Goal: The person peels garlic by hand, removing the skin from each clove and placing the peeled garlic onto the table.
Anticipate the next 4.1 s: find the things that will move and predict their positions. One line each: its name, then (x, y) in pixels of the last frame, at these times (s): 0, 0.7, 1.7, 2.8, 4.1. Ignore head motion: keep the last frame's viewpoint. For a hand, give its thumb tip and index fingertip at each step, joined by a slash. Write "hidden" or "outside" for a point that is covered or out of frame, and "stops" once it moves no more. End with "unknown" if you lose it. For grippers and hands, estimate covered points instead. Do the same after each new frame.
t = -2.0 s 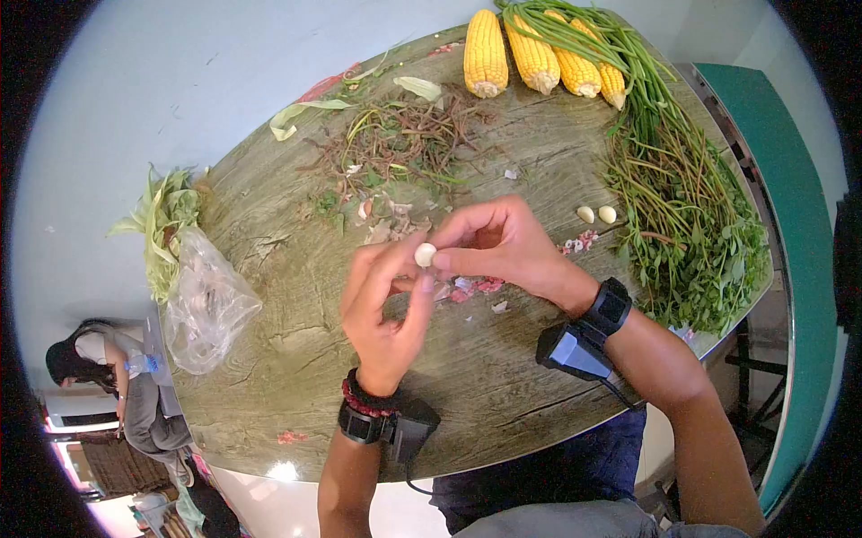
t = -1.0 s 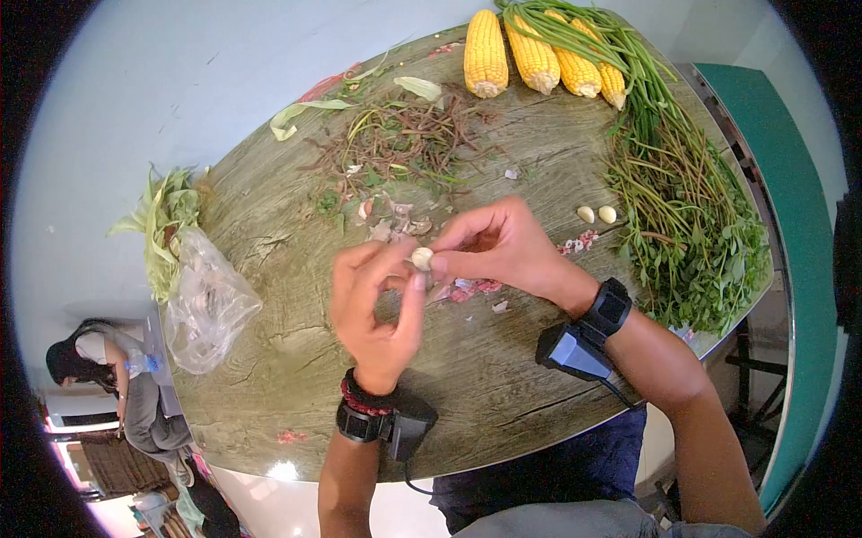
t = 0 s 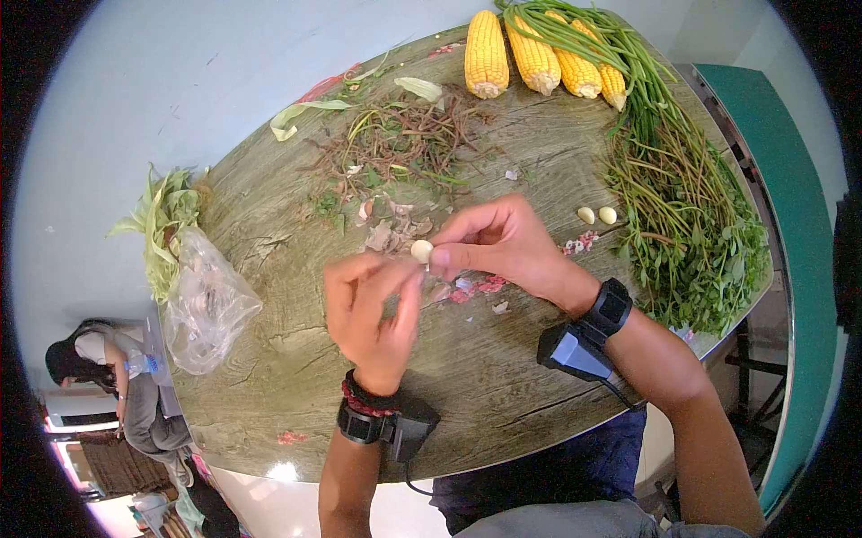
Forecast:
peeled pale garlic clove: (422, 250) (422, 259) (425, 267) (418, 268) (588, 230)
left hand: (403, 273)/(403, 262) (421, 271)/(412, 243) (408, 266)/(416, 269) (409, 275)/(404, 256) (399, 270)/(402, 273)
right hand: (437, 255)/(431, 254) (436, 259)/(430, 263) (436, 280)/(422, 258) (428, 275)/(422, 261) (596, 233)/(604, 226)

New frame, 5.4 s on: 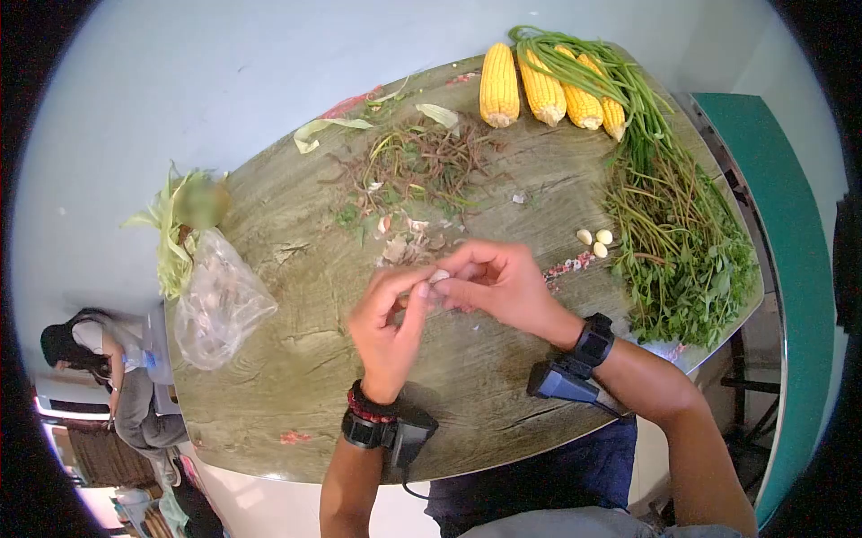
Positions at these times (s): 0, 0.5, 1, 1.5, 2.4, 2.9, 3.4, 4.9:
small garlic clove with papery skin: (439, 277) (436, 284) (440, 289) (440, 290) (443, 294) (442, 291) (440, 296) (447, 284)
left hand: (424, 285)/(423, 268) (426, 292)/(422, 284) (432, 296)/(424, 291) (433, 300)/(426, 295) (439, 310)/(436, 302) (440, 302)/(437, 299) (436, 303)/(433, 296) (437, 294)/(441, 270)
right hand: (439, 287)/(436, 277) (440, 293)/(434, 282) (443, 299)/(434, 287) (442, 299)/(435, 285) (450, 301)/(443, 294) (447, 295)/(440, 287) (445, 302)/(442, 294) (454, 282)/(439, 271)

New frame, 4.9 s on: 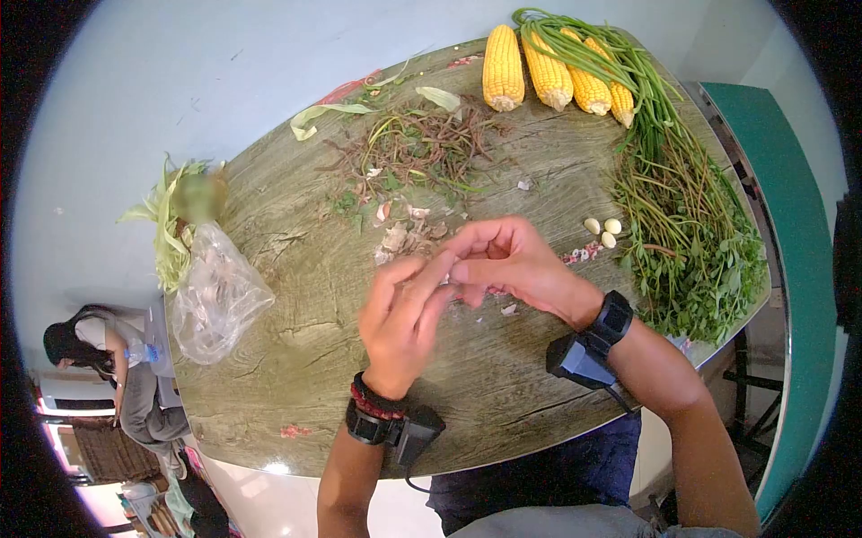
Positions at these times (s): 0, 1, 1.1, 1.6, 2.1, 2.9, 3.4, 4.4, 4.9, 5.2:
small garlic clove with papery skin: (448, 276) (468, 289) (467, 291) (468, 295) (471, 298) (452, 281) (459, 279) (448, 305) (449, 287) (446, 273)
left hand: (438, 286)/(442, 261) (467, 304)/(466, 282) (467, 304)/(464, 283) (461, 301)/(462, 288) (460, 306)/(464, 295) (453, 296)/(432, 259) (440, 289)/(443, 276) (429, 283)/(423, 281) (428, 278)/(427, 276) (427, 281)/(424, 263)
right hand: (456, 274)/(439, 262) (444, 313)/(442, 258) (444, 321)/(443, 259) (443, 315)/(472, 286) (444, 314)/(476, 289) (454, 266)/(454, 275) (457, 258)/(462, 275) (451, 296)/(458, 306) (454, 277)/(450, 284) (456, 261)/(454, 265)

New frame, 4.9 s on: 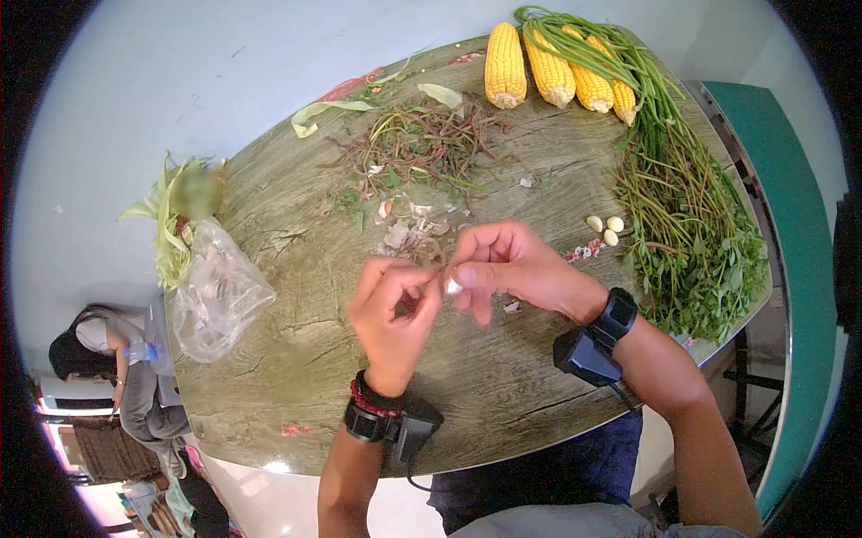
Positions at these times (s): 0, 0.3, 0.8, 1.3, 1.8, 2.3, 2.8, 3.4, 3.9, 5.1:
small garlic clove with papery skin: (453, 284) (449, 270) (449, 272) (448, 280) (444, 288) (450, 287) (447, 272) (449, 268) (449, 265) (452, 274)
left hand: (431, 275)/(430, 273) (430, 278)/(427, 260) (435, 279)/(436, 267) (431, 280)/(429, 279) (423, 279)/(418, 275) (412, 278)/(411, 272) (440, 287)/(430, 262) (437, 285)/(433, 275) (433, 285)/(439, 272) (415, 278)/(412, 273)
right hand: (457, 274)/(454, 281) (460, 258)/(457, 262) (456, 261)/(456, 266) (453, 269)/(451, 273) (450, 299)/(445, 284) (456, 292)/(448, 281) (461, 271)/(442, 263) stops

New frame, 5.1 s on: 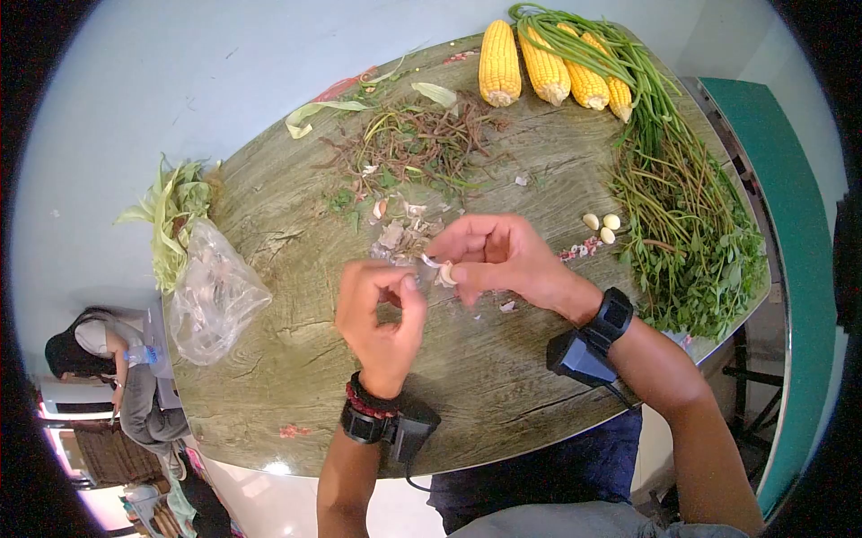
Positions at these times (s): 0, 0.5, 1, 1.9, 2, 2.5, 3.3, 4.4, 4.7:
left hand: (410, 279)/(406, 274) (420, 277)/(421, 271) (426, 279)/(431, 276) (424, 281)/(421, 278) (424, 281)/(419, 278) (391, 269)/(384, 268) (431, 274)/(426, 259) (428, 277)/(431, 266) (428, 278)/(430, 267)

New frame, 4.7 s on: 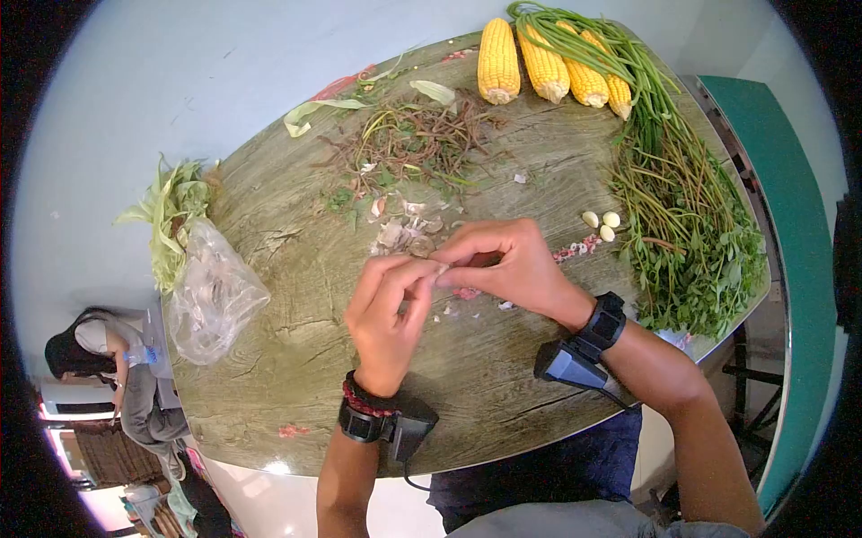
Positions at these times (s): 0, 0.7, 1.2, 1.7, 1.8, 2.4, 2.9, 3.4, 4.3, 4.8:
small garlic clove with papery skin: (442, 268) (443, 258) (452, 250) (441, 265) (440, 266) (438, 270) (436, 262) (439, 263) (435, 273) (450, 243)
left hand: (426, 276)/(428, 265) (409, 268)/(405, 265) (426, 270)/(421, 268) (421, 275)/(420, 260) (421, 275)/(422, 260) (422, 274)/(422, 266) (419, 274)/(413, 270) (421, 275)/(420, 262) (419, 276)/(418, 272) (415, 272)/(409, 270)
right hand: (446, 281)/(436, 264) (448, 273)/(436, 253) (454, 259)/(440, 237) (445, 274)/(435, 254) (444, 275)/(435, 257) (445, 278)/(437, 264) (447, 265)/(436, 259) (447, 270)/(437, 255) (443, 284)/(435, 268) (457, 247)/(439, 235)

